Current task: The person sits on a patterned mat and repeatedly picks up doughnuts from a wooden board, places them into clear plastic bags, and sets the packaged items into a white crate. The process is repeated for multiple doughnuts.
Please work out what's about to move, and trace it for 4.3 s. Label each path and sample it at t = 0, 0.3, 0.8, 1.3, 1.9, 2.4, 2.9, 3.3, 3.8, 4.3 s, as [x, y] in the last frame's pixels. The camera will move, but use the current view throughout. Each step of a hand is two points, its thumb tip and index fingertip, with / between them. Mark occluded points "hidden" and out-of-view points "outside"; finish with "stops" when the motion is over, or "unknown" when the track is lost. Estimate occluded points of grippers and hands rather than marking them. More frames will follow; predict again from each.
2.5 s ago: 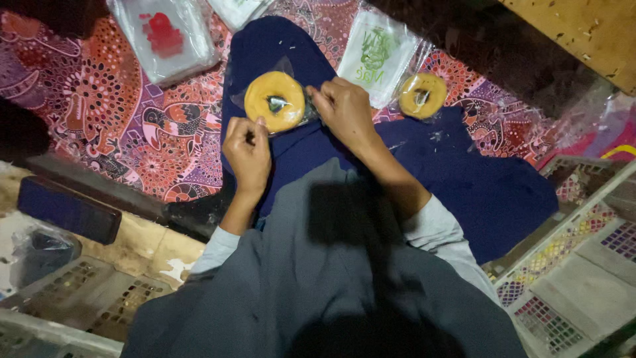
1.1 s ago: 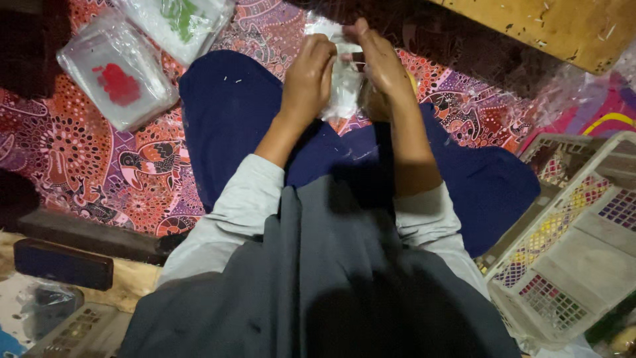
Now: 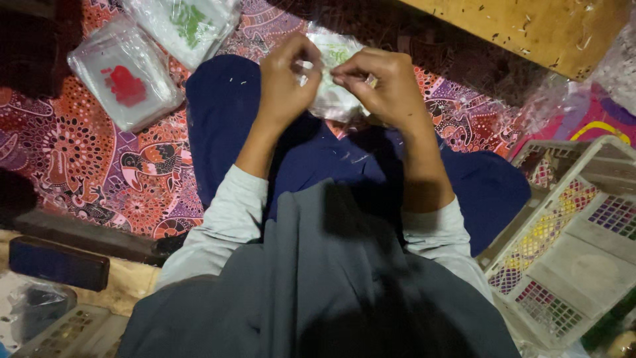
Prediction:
chocolate and cream doughnut: hidden hidden hidden outside outside outside [275, 68] [252, 153] [271, 141] [270, 154]
clear bag with green logo: [333, 80] [328, 59] [310, 7] outside outside outside [272, 66] [251, 145] [269, 134] [270, 154]
left hand: [315, 63]/[312, 53] [304, 34]/[303, 25] outside outside outside outside [308, 125]/[299, 97] [227, 125]/[232, 116] [245, 129]/[249, 122] [207, 125]/[217, 109]
right hand: [341, 73]/[337, 65] [341, 65]/[344, 41] [312, 36]/[306, 13] outside outside outside [297, 92]/[301, 40] [256, 150]/[251, 142] [278, 90]/[270, 65] [290, 140]/[282, 122]

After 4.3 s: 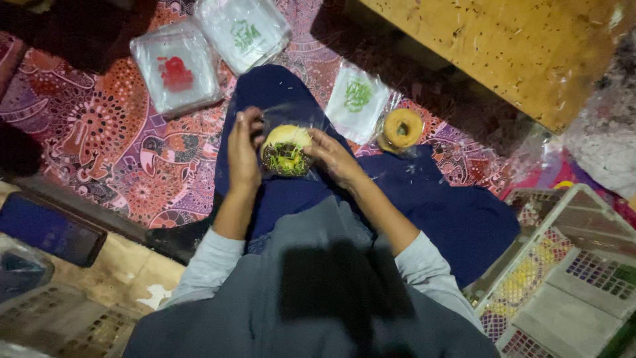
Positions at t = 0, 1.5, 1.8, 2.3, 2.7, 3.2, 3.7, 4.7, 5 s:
bagged yellow doughnut: [402, 128] hidden [400, 139] [407, 125] [415, 110] [427, 133] [462, 212] [523, 355] [523, 355]
bagged yellow doughnut: [394, 138] hidden hidden hidden [436, 123] [436, 138] [470, 217] outside outside
chocolate and cream doughnut: [287, 151] [416, 121] [411, 123] [402, 124] [399, 108] [423, 132] [569, 328] [522, 348] [519, 349]
clear bag with green logo: [287, 151] [416, 121] [411, 123] [402, 124] [400, 106] [423, 132] [568, 326] [522, 348] [519, 349]
left hand: [243, 110]/[251, 102] [389, 101]/[378, 97] [402, 123]/[382, 114] [406, 114]/[397, 115] [386, 87]/[411, 100] [410, 109]/[423, 114] [478, 260]/[498, 230] [445, 223]/[448, 217] [445, 219]/[447, 215]
right hand: [307, 143]/[301, 127] [428, 113]/[431, 112] [423, 118]/[435, 116] [429, 121]/[425, 121] [505, 119]/[489, 135] [447, 138]/[445, 122] [556, 332]/[573, 318] [479, 310]/[518, 318] [478, 307]/[515, 314]

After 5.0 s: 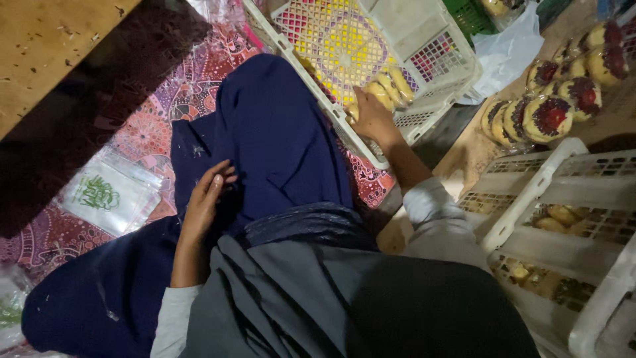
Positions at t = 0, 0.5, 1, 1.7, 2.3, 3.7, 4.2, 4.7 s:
bagged yellow doughnut: [391, 89] [391, 89] [373, 100] [375, 107] hidden hidden [320, 134] [320, 134]
bagged yellow doughnut: [401, 83] [401, 83] [383, 83] [384, 91] [397, 89] stops
chocolate and cream doughnut: [379, 96] [378, 97] [368, 118] [368, 118] [361, 117] hidden [316, 144] [316, 144]
clear bag with green logo: [379, 96] [378, 97] [368, 118] [368, 118] [361, 117] hidden [316, 144] [316, 144]
left hand: [220, 174]/[227, 161] [218, 174]/[224, 161] [221, 177]/[225, 164] [220, 177]/[222, 166] [217, 178]/[220, 166] [199, 187]/[196, 176] [102, 239]/[96, 239] [111, 238]/[109, 235]
right hand: [346, 121]/[356, 85] [349, 121]/[354, 96] [373, 106]/[389, 59] [373, 113]/[384, 72] [358, 133]/[348, 109] [342, 112]/[347, 103] [136, 215]/[125, 210] [113, 217]/[112, 213]

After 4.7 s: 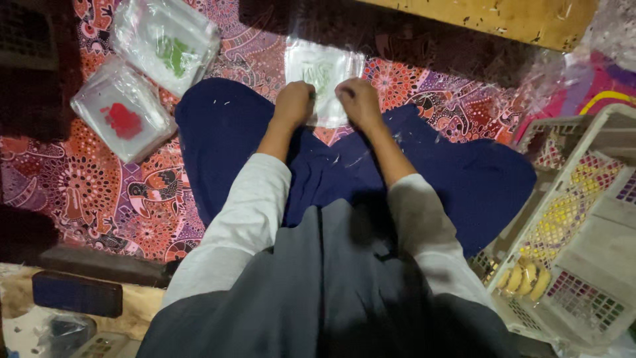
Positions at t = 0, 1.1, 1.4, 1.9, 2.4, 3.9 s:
clear bag with green logo: [323, 85] [328, 82] [321, 112] [317, 107] [318, 93] outside
left hand: [312, 98]/[313, 94] [334, 97]/[324, 72] [313, 90]/[317, 82] [299, 73]/[299, 67] [309, 59]/[309, 50] outside
right hand: [337, 94]/[339, 91] [345, 58]/[347, 40] [344, 81]/[339, 67] [329, 81]/[329, 72] [327, 81]/[318, 62] outside

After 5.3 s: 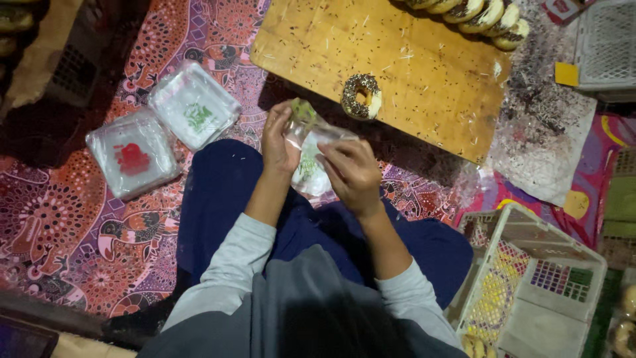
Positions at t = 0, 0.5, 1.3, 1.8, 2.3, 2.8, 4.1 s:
chocolate and cream doughnut: [361, 96] [361, 96] [361, 96] [365, 99] [321, 147] [325, 129] [258, 217]
clear bag with green logo: [316, 134] [320, 136] [323, 143] [305, 121] [310, 135] [321, 129] [258, 210]
left hand: [286, 110]/[287, 104] [294, 119]/[285, 120] [309, 119]/[313, 109] [271, 107]/[291, 109] [266, 119]/[288, 101] [322, 164]/[318, 158] [237, 202]/[241, 195]
right hand: [322, 156]/[320, 139] [319, 166]/[316, 150] [310, 164]/[310, 141] [356, 120]/[382, 95] [310, 173]/[335, 132] [321, 155]/[350, 121] [312, 166]/[308, 152]

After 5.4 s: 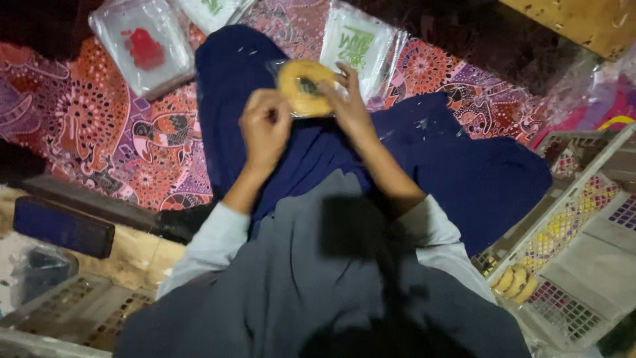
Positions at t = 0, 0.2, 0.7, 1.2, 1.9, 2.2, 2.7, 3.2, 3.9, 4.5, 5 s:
chocolate and cream doughnut: [307, 87] [403, 62] [437, 75] stops
clear bag with green logo: [305, 87] [403, 62] [437, 75] stops
clear bag with green logo: hidden hidden hidden hidden hidden hidden hidden [348, 54] [291, 54] [301, 59] [326, 61]
thin stack of green-logo bags: [360, 52] [360, 52] [362, 46] [376, 61] [356, 50] [360, 45] [351, 42] [354, 35] stops
left hand: [286, 103]/[285, 105] [352, 54]/[338, 31] [346, 70]/[320, 55] [352, 66]/[368, 24] [312, 36]/[309, 12] [343, 39]/[350, 19] [339, 25]/[343, 17] [353, 14]/outside [256, 8]/[251, 13] [292, 34]/[294, 24] [302, 20]/[310, 11]
right hand: [330, 83]/[336, 73] [423, 53]/[420, 49] [363, 80]/[398, 60] [366, 69]/[369, 46] [459, 48]/[448, 48] [436, 68]/[446, 49] [383, 28]/[407, 23] [364, 52]/[366, 36] [315, 64]/[323, 49] [297, 82]/[314, 10] [346, 25]/[346, 14]

